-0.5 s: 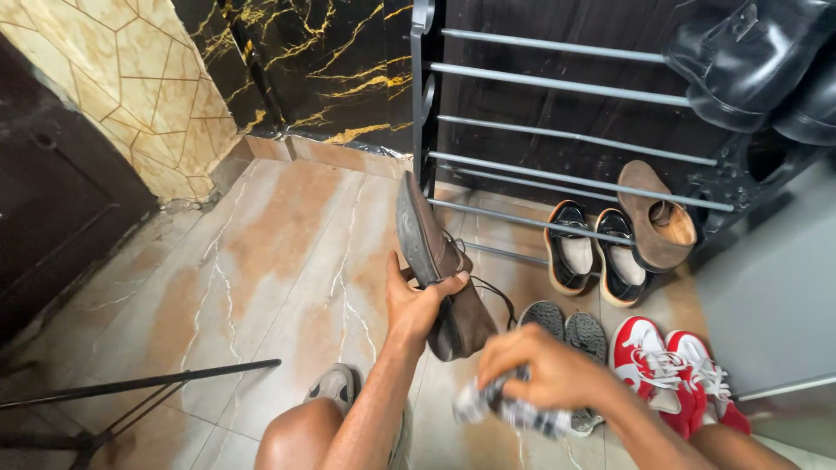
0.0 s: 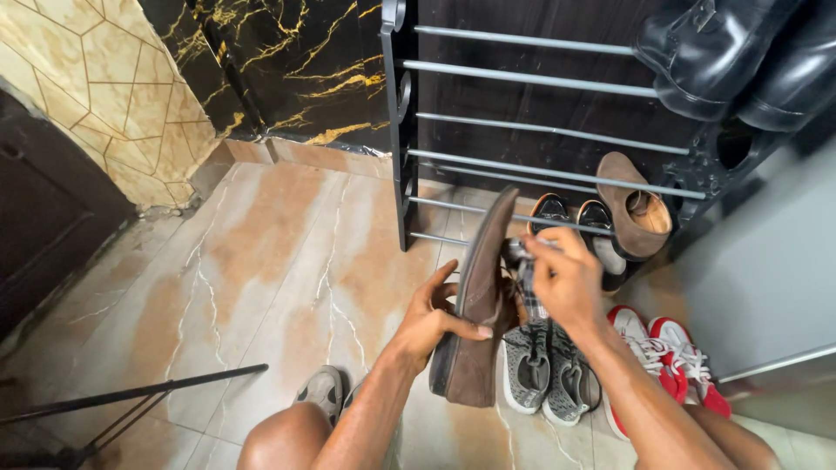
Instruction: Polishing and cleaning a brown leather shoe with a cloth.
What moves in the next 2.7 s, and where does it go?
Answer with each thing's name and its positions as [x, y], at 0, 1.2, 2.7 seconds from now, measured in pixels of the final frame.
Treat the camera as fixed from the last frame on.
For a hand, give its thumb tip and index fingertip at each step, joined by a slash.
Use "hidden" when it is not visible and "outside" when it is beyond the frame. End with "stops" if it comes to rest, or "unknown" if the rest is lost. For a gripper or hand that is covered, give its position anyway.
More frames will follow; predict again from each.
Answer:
brown leather lace-up shoe: [478, 303] [492, 317] [474, 322]
grey checkered cloth: [525, 277] [567, 253] [536, 260]
left hand: [481, 334]/[452, 262] [479, 335]/[491, 289] [452, 338]/[464, 303]
right hand: [541, 255]/[523, 238] [584, 245]/[567, 217] [561, 261]/[540, 227]

